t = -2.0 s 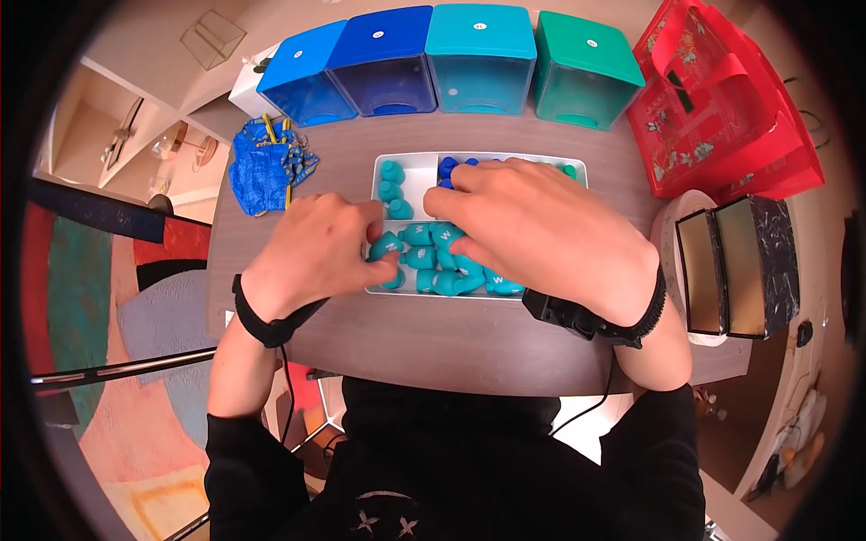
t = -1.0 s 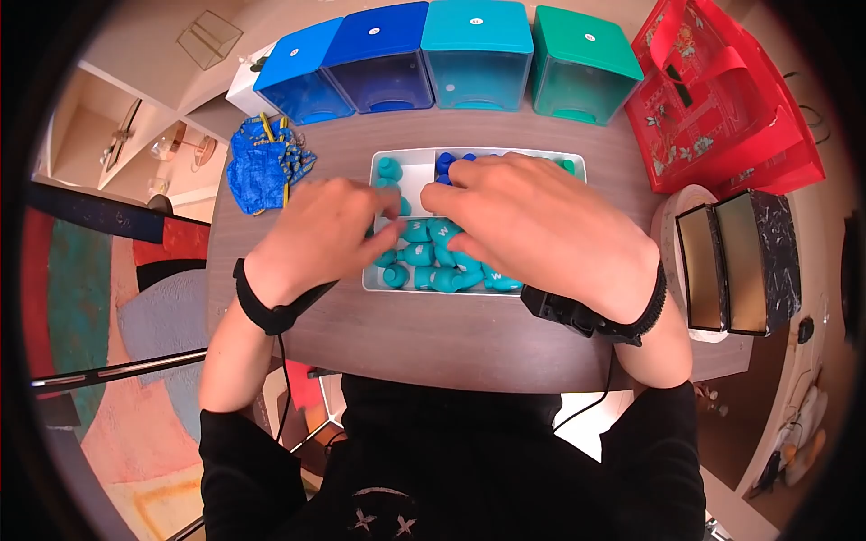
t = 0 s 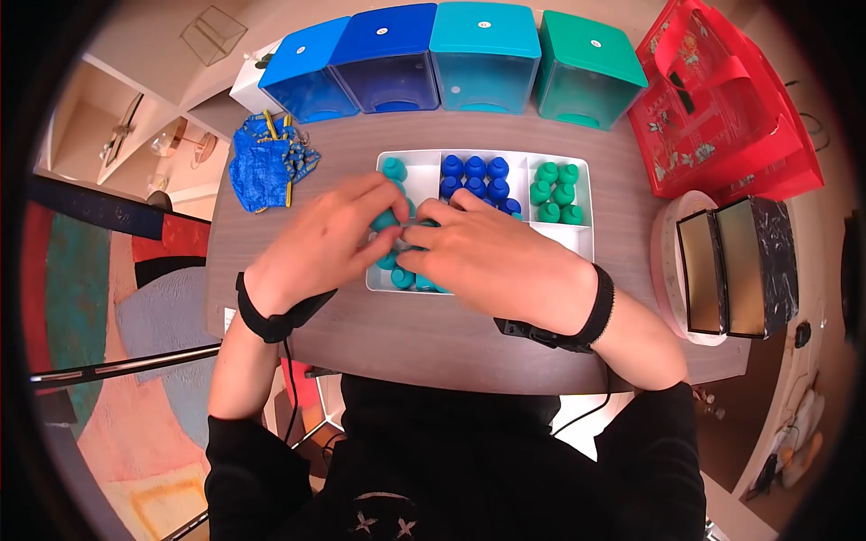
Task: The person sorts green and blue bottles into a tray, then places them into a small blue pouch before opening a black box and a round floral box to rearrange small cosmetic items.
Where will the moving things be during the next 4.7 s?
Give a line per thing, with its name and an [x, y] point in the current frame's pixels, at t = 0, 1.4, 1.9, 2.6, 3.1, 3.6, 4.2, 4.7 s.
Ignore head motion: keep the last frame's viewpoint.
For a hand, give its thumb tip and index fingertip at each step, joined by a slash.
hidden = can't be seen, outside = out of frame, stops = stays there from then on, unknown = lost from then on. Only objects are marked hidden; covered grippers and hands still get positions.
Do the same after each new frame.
left hand: [389, 234]/[394, 214] [396, 276]/[406, 250] [404, 268]/[411, 241] [382, 268]/[397, 243] [402, 280]/[408, 262] [397, 294]/[416, 275] [434, 285]/[434, 268] [434, 282]/[444, 256]
right hand: [451, 271]/[420, 263] [458, 268]/[436, 260] [461, 283]/[448, 269] [464, 277]/[459, 269] [465, 268]/[458, 260] [470, 260]/[456, 246] [477, 255]/[464, 242] [487, 247]/[472, 233]

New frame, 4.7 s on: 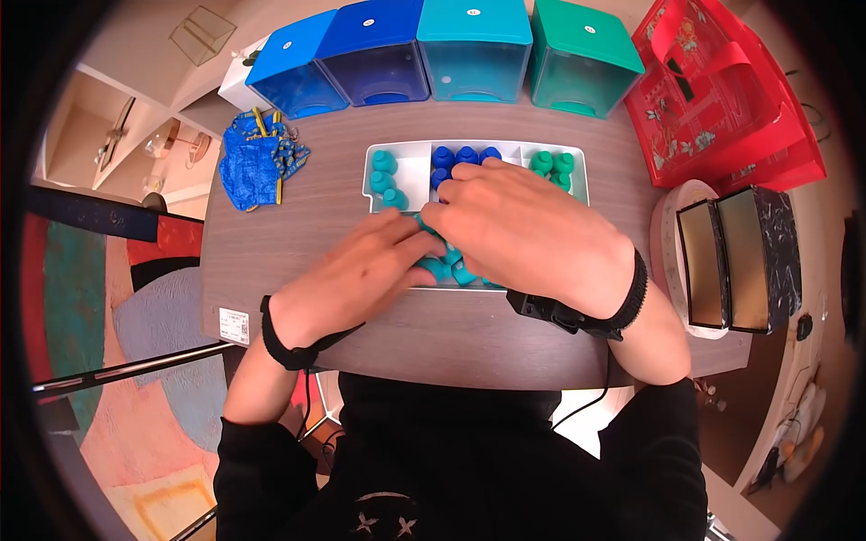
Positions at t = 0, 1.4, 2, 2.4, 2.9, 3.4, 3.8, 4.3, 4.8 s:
small teal bottle: hidden [421, 225] [393, 213] [392, 215] [404, 215] hidden hidden hidden hidden
small teal bottle: hidden hidden hidden hidden [426, 238] [443, 248] [443, 248] [448, 250] hidden
left hand: [425, 277]/[435, 250] [420, 236]/[423, 210] [395, 230]/[407, 196] [371, 236]/[392, 206] [403, 229]/[417, 200] [414, 237]/[425, 221] [406, 232]/[417, 219] [413, 269]/[435, 242] [417, 277]/[448, 241]
right hand: [479, 240]/[462, 226] [480, 231]/[467, 221] [479, 235]/[465, 223] [479, 233]/[460, 218] [479, 239]/[457, 216] [483, 240]/[468, 223] [484, 241]/[463, 222] [482, 226]/[467, 211] [486, 224]/[473, 207]

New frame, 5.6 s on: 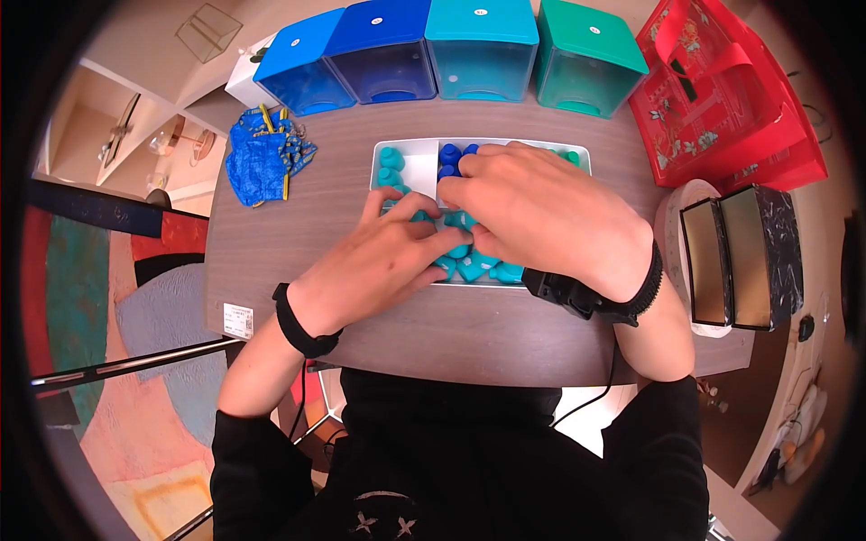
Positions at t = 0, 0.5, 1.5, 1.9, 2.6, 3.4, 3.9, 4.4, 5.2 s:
left hand: [436, 277]/[452, 247] [430, 275]/[453, 244] [428, 279]/[437, 261] [411, 241]/[416, 224] [420, 246]/[435, 228] [419, 240]/[428, 218] [424, 242]/[435, 222] [416, 228]/[421, 207] [423, 236]/[436, 220]
right hand: [489, 222]/[473, 204] [491, 219]/[476, 200] [475, 218]/[462, 207] [463, 219]/[451, 204] [455, 223]/[447, 205] [471, 234]/[469, 215] [477, 235]/[472, 217] [480, 229]/[463, 201] [492, 220]/[476, 198]

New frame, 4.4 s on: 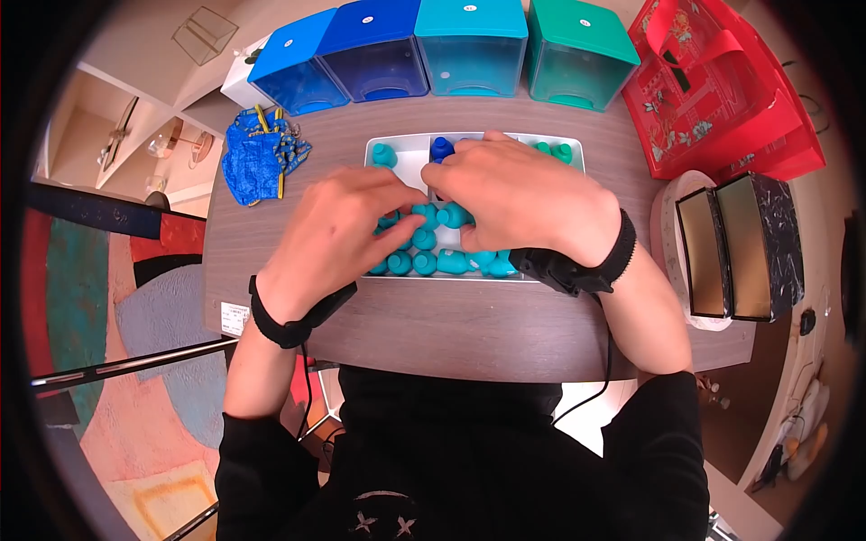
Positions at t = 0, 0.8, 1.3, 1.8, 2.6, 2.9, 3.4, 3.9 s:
left hand: [407, 221]/[412, 201] [415, 230]/[428, 214] [421, 228]/[430, 211] [416, 215]/[419, 199] [428, 238]/[438, 208] [427, 237]/[432, 206] [369, 192]/[378, 166] [332, 159]/[342, 152]
right hand: [472, 222]/[454, 194] [484, 213]/[468, 191] [480, 218]/[465, 193] [485, 212]/[461, 187] [469, 202]/[456, 195] [461, 195]/[456, 192] [485, 180]/[474, 157] [504, 259]/[483, 217]

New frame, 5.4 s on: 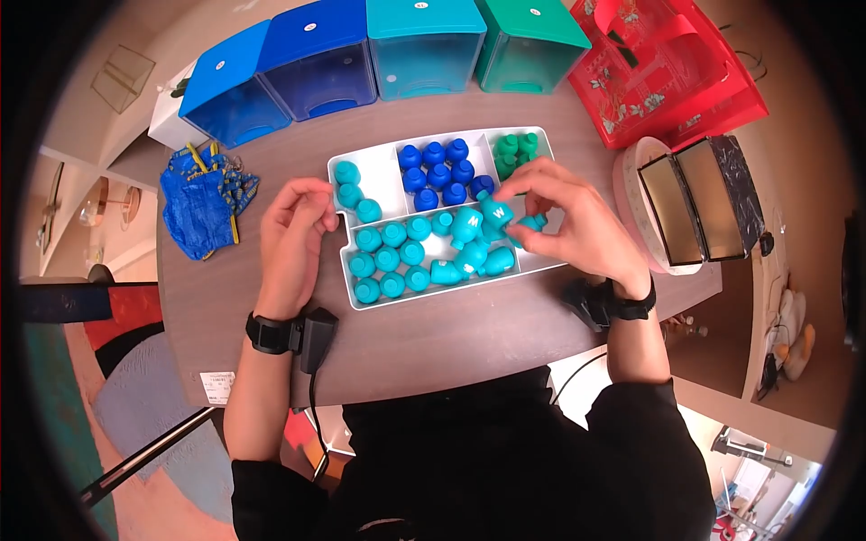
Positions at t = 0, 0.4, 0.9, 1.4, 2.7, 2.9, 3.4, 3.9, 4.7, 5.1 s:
small teal bottle: [532, 223] [537, 220] [435, 248] stops
right hand: [517, 230]/[510, 200] [527, 233]/[519, 202] [450, 260]/[434, 241] [502, 256]/[481, 232] [488, 273]/[486, 265] [491, 271]/[488, 265] [487, 267]/[489, 263] [484, 266]/[487, 256] [489, 262]/[475, 254] [488, 263]/[469, 255]

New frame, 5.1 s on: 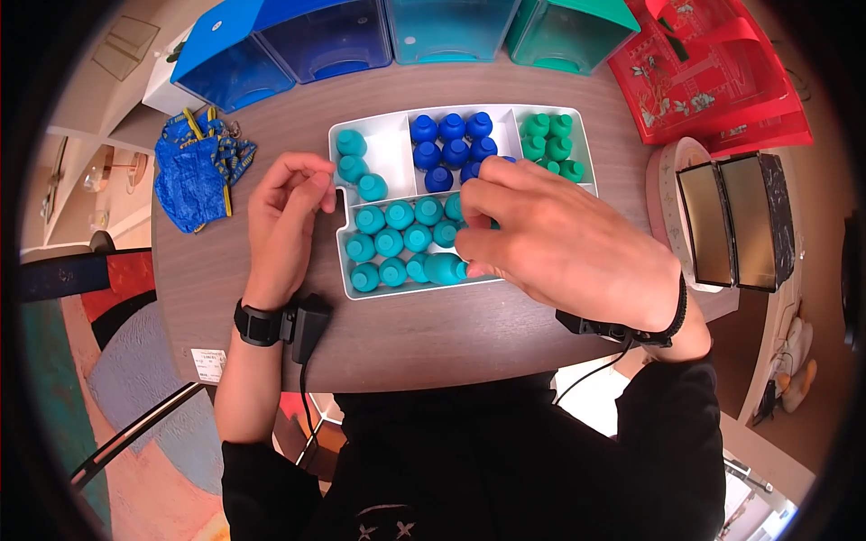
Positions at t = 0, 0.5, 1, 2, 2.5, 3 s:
small teal bottle: [447, 269] [429, 272] [437, 270] [452, 265] stops
right hand: [505, 263]/[482, 251] [487, 265]/[457, 255] [471, 286]/[454, 272] [520, 241]/[499, 230] [522, 268]/[506, 253] [522, 255]/[510, 237]

